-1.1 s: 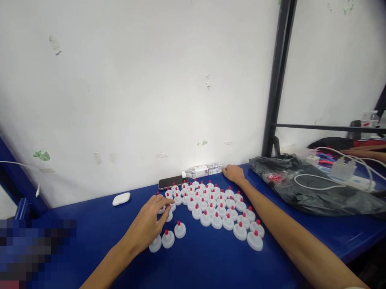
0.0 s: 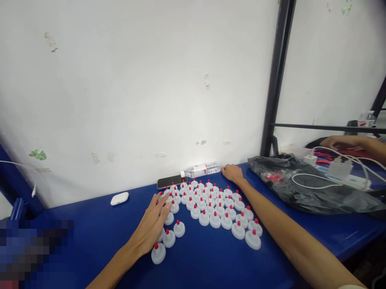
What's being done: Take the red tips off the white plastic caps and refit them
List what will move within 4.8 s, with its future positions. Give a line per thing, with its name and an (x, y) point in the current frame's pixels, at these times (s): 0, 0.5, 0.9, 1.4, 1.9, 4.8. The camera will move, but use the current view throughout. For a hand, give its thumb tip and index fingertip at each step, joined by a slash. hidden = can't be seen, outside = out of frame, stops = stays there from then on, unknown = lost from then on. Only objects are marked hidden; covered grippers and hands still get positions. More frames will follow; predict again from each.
white plastic cap: hidden hidden hidden (163, 221) (163, 221) (165, 211)
white cap with red tip: (169, 238) (173, 243) (173, 242) (173, 246) stops
white cap with red tip: (169, 218) (173, 222) (173, 221) (173, 230) stops
white cap with red tip: (174, 207) (173, 211) (172, 211) (172, 218) (176, 217) (176, 217)
left hand: (168, 203)/(170, 193) (169, 207)/(172, 193) (165, 202)/(172, 195) (164, 201)/(172, 202) (161, 200)/(169, 202) (163, 202)/(155, 216)

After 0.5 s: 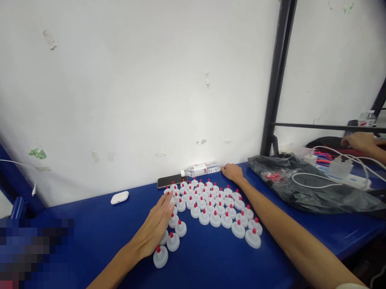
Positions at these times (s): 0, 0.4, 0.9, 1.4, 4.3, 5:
white plastic cap: hidden hidden (163, 220) (163, 220) (165, 211) (166, 212)
white cap with red tip: (173, 221) (173, 220) (173, 229) stops
left hand: (170, 206)/(172, 192) (165, 201)/(172, 194) (164, 200)/(172, 201) (161, 199)/(169, 201) (163, 201)/(155, 215) (165, 203)/(158, 216)

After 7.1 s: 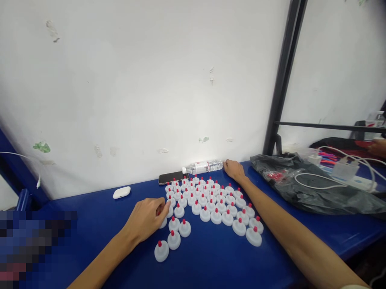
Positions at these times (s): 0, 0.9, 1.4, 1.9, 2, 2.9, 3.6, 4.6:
white plastic cap: (169, 211) (169, 211) (169, 211) (169, 211) (169, 211) (169, 211) (169, 211) (152, 192)
left hand: (169, 202)/(159, 216) (168, 201)/(157, 216) (168, 200)/(158, 216) (168, 201)/(157, 216) (168, 201)/(158, 216) (162, 195)/(161, 201) (165, 199)/(165, 206) (158, 189)/(159, 186)

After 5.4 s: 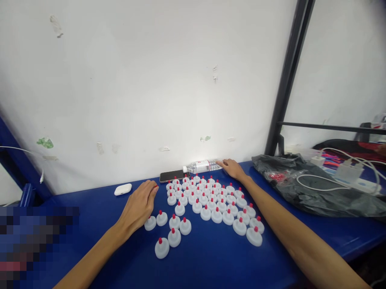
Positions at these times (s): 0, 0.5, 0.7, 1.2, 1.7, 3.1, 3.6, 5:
left hand: (157, 187)/(157, 194) (152, 185)/(151, 191) (149, 184)/(147, 193) (148, 183)/(147, 192) (144, 181)/(143, 190) (150, 183)/(149, 193) (155, 185)/(148, 200) (152, 191)/(150, 186)

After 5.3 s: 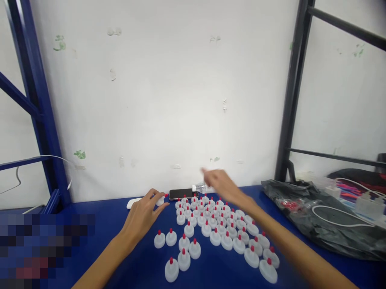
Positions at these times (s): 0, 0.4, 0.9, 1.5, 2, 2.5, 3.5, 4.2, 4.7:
white plastic cap: (160, 201) (155, 199) (147, 197) (145, 191) (143, 187) (134, 198) (145, 218) stops
white plastic cap: (160, 240) (160, 240) (160, 240) (160, 240) (160, 240) (160, 240) (152, 226) (149, 197) (151, 214)
small red tip: (166, 195) hidden hidden hidden hidden hidden hidden (153, 220) (153, 220)
small red tip: (159, 233) (159, 233) (159, 233) (159, 233) (159, 233) (159, 233) (153, 219) hidden hidden
left hand: (165, 202)/(165, 195) (161, 199)/(161, 195) (155, 200)/(153, 202) (148, 182)/(149, 191) (152, 190)/(149, 193) (143, 192)/(139, 204) (147, 194)/(148, 203) (156, 195)/(157, 202) (160, 218)/(159, 220)
right hand: (204, 167)/(213, 184) (158, 191)/(163, 200) (147, 188)/(154, 196) (140, 178)/(147, 189) (143, 178)/(148, 187) (161, 172)/(166, 179) (155, 220)/(163, 224) (149, 190)/(156, 198) (161, 211)/(169, 207)

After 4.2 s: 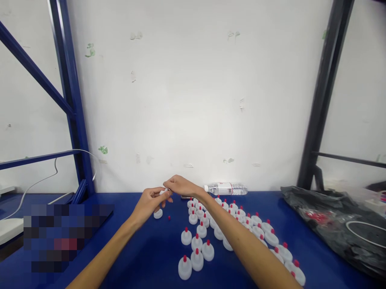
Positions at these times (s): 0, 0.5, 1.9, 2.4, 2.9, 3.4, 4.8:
white plastic cap: (163, 193) (165, 209) (161, 226) stops
white plastic cap: (186, 237) (186, 237) (167, 197) (151, 198) (148, 201) (150, 221) (152, 219)
white plastic cap: (193, 218) (193, 218) (193, 218) (193, 218) (193, 218) (189, 216) (155, 190)
small red tip: (186, 230) (186, 230) hidden (184, 160) (180, 222) stops
small red tip: (193, 212) (193, 212) (193, 212) (193, 212) (193, 212) (190, 209) (159, 184)
left hand: (171, 191)/(171, 199) (174, 215)/(173, 216) (176, 200)/(173, 202) (160, 187)/(158, 203) (156, 200)/(152, 202) (160, 202)/(155, 207) (157, 184)/(158, 196)
right hand: (164, 186)/(170, 195) (175, 208)/(183, 204) (167, 190)/(173, 197) (179, 161)/(184, 174) (181, 210)/(188, 207) (187, 211)/(192, 211) (154, 182)/(165, 192)

